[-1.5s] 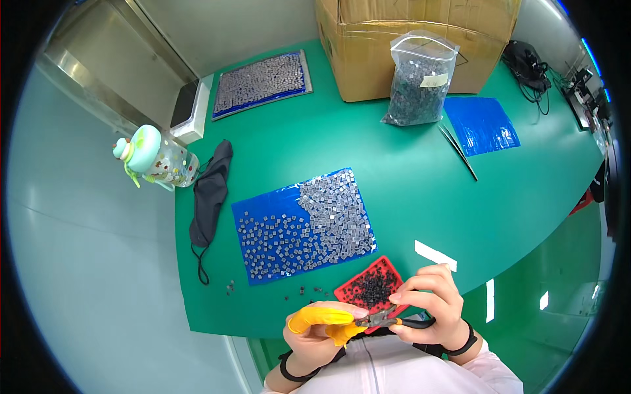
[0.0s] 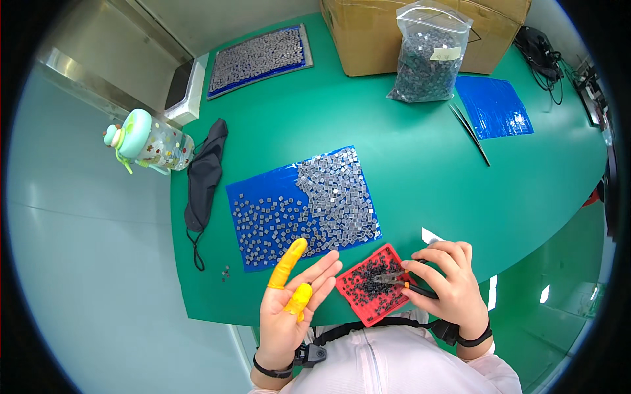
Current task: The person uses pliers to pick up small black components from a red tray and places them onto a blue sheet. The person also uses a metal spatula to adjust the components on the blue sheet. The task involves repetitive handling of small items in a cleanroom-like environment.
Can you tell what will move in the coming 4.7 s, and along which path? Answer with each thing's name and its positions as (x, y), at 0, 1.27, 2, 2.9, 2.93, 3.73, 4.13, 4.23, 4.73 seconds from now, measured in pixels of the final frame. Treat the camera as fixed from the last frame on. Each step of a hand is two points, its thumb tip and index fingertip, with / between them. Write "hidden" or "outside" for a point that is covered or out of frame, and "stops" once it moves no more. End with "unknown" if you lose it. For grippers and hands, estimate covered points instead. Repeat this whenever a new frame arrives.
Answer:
pliers with black and orange handles: (400, 281) (404, 278) (403, 279) (402, 280) (402, 280) (396, 300) (392, 308) stops
left hand: (301, 281)/(297, 243) (282, 279)/(283, 252) (288, 280)/(289, 258) (285, 292)/(279, 280) (288, 292)/(282, 278) (341, 311)/(328, 300) (342, 316)/(336, 300) stops
right hand: (408, 292)/(409, 268) (411, 289)/(414, 265) (411, 290)/(412, 266) (409, 290)/(411, 266) (408, 290)/(411, 267) (398, 307)/(399, 281) (391, 316)/(393, 287) stops

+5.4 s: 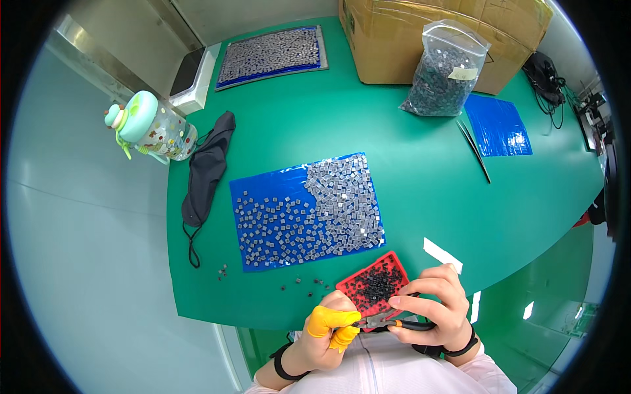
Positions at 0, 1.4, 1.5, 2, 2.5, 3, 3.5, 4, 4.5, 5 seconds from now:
pliers with black and orange handles: (391, 319) (398, 322) (399, 322) (397, 323) (416, 303) (408, 292) (403, 283) (407, 285) stops
small dark square component: (356, 324) (359, 328) (362, 328) (358, 330) (351, 329) (358, 323) (288, 294) (314, 237) (311, 240) hidden
left hand: (352, 327)/(354, 322) (360, 329)/(360, 319) (357, 328)/(357, 315) (355, 328)/(348, 316) (346, 327)/(350, 315) (356, 322)/(354, 310) (285, 301)/(281, 288) (304, 245)/(306, 231) (298, 250)/(303, 235) (294, 259)/(307, 238)
right hand: (389, 327)/(391, 302) (394, 329)/(398, 304) (395, 328)/(400, 301) (392, 330)/(397, 303) (410, 313)/(420, 286) (411, 304)/(417, 278) (412, 295)/(416, 271) (413, 295)/(416, 272) (417, 292)/(419, 268) unknown

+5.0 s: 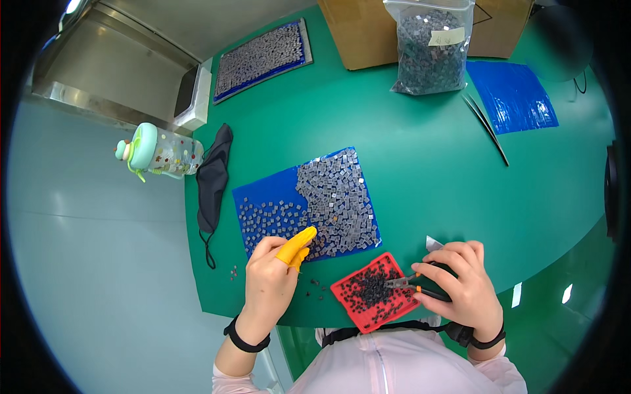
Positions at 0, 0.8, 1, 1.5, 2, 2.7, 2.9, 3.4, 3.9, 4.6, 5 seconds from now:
pliers with black and orange handles: (410, 285) (410, 287) (409, 288) (413, 288) (406, 286) (386, 298) (374, 314) (374, 324) (378, 327) (372, 337) (369, 336)
small dark square component: hidden hidden hidden hidden (300, 279) (327, 304) (336, 317) (336, 326) (342, 328) (341, 339) (337, 338)
left hand: (295, 258)/(305, 238) (299, 266)/(310, 232) (301, 268)/(306, 235) (364, 315)/(373, 295) (284, 299)/(280, 284) (318, 308)/(317, 297) (330, 316)/(326, 309) (330, 327)/(315, 306) (339, 327)/(328, 312) (332, 344)/(334, 338) (333, 343)/(333, 335)

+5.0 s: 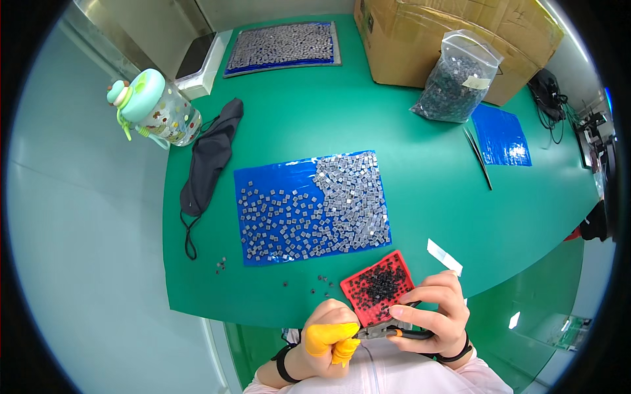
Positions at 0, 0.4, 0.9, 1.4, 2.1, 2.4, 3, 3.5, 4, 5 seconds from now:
pliers with black and orange handles: (392, 328) (396, 325) (393, 331) (403, 327) (400, 329) (402, 325) (405, 328) (407, 288) stops
left hand: (351, 341)/(356, 331) (359, 329)/(359, 320) (356, 342)/(357, 337) (359, 338)/(355, 319) (364, 338)/(354, 322) (363, 339)/(354, 320) (348, 337)/(347, 317) (311, 310)/(308, 298) (278, 255)/(277, 240) (281, 277)/(288, 260)
right hand: (388, 336)/(390, 310) (388, 332)/(395, 306) (390, 337)/(392, 318) (396, 335)/(403, 310) (395, 336)/(400, 311) (393, 333)/(402, 305) (397, 333)/(407, 307) (413, 299)/(418, 277) stops

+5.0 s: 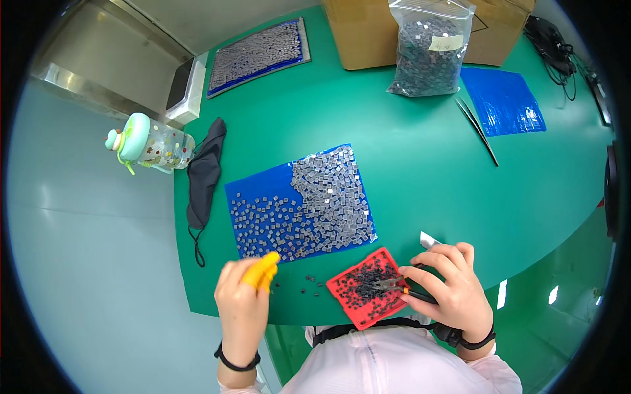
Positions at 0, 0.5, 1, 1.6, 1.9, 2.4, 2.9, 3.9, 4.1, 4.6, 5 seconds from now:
pliers with black and orange handles: (398, 285) (400, 285) (395, 285) (385, 312) (382, 314) (385, 320) (379, 325) (383, 323) (400, 316) (405, 278) (475, 217)
left hand: (271, 278)/(273, 262) (298, 297)/(296, 284) (298, 289)/(296, 277) (344, 321)/(323, 299) (335, 318)/(323, 304) (343, 320)/(332, 295) (351, 331)/(346, 319) (348, 326)/(341, 309) (337, 330)/(338, 309) (301, 276)/(296, 264) (305, 277)/(299, 265)
right hand: (406, 297)/(407, 274) (408, 298)/(409, 272) (404, 296)/(405, 272) (388, 320)/(390, 293) (384, 323)/(387, 295) (386, 326)/(389, 300) (380, 331)/(380, 308) (386, 327)/(388, 302) (396, 319)/(404, 292) (416, 288)/(419, 264) (472, 240)/(485, 212)

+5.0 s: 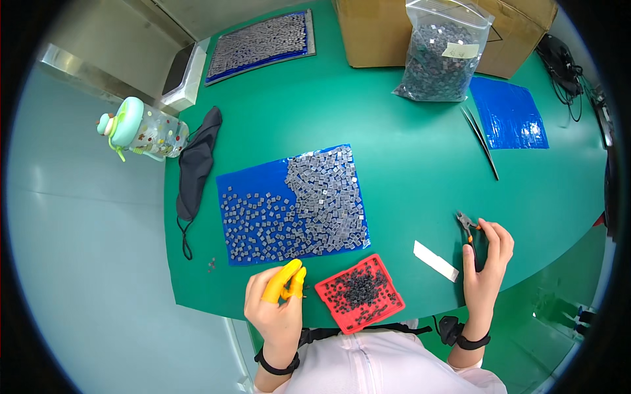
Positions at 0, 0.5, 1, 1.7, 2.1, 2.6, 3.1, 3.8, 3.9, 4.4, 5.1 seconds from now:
left hand: (294, 278)/(289, 266) (270, 288)/(258, 285) (277, 297)/(269, 289) stops
right hand: (465, 251)/(481, 225) (457, 268)/(465, 238) (350, 284)/(328, 259) (346, 284)/(322, 257) (350, 283)/(326, 256) (353, 283)/(334, 259) (358, 277)/(336, 246) (357, 280)/(336, 251) (356, 278)/(336, 248) (355, 271)/(336, 245) (353, 269)/(336, 242)

